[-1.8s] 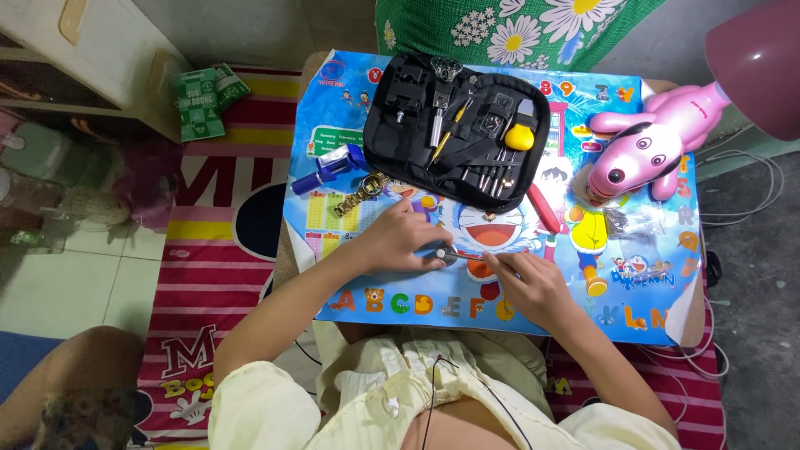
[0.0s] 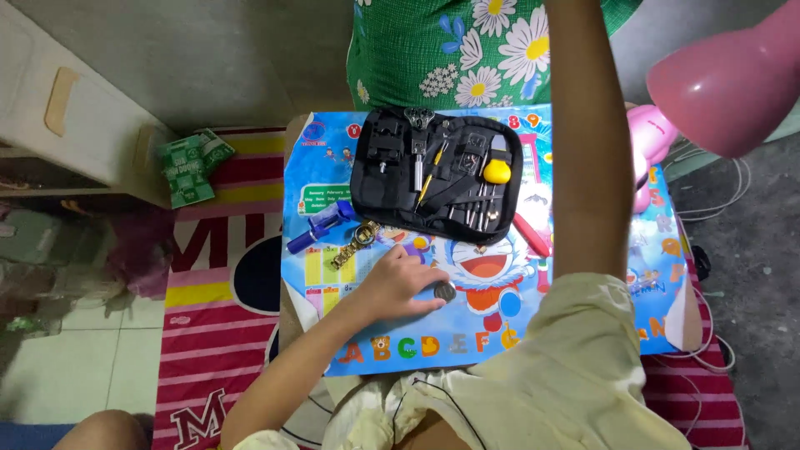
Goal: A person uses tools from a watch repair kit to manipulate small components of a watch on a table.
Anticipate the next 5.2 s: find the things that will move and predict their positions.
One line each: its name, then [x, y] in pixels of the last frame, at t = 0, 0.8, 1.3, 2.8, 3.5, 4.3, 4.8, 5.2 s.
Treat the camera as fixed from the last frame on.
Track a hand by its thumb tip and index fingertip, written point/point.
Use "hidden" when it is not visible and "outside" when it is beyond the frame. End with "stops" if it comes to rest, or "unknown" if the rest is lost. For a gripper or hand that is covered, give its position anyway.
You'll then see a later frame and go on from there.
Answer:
metal tweezers: hidden [480, 263] [480, 279] [477, 285] [477, 285] [476, 288] stops
left hand: [445, 302]/[445, 280] [444, 312]/[443, 285] [446, 310]/[445, 284] [446, 309]/[447, 284] [440, 301]/[445, 278] outside [483, 393]/[489, 382] [444, 315]/[446, 285]

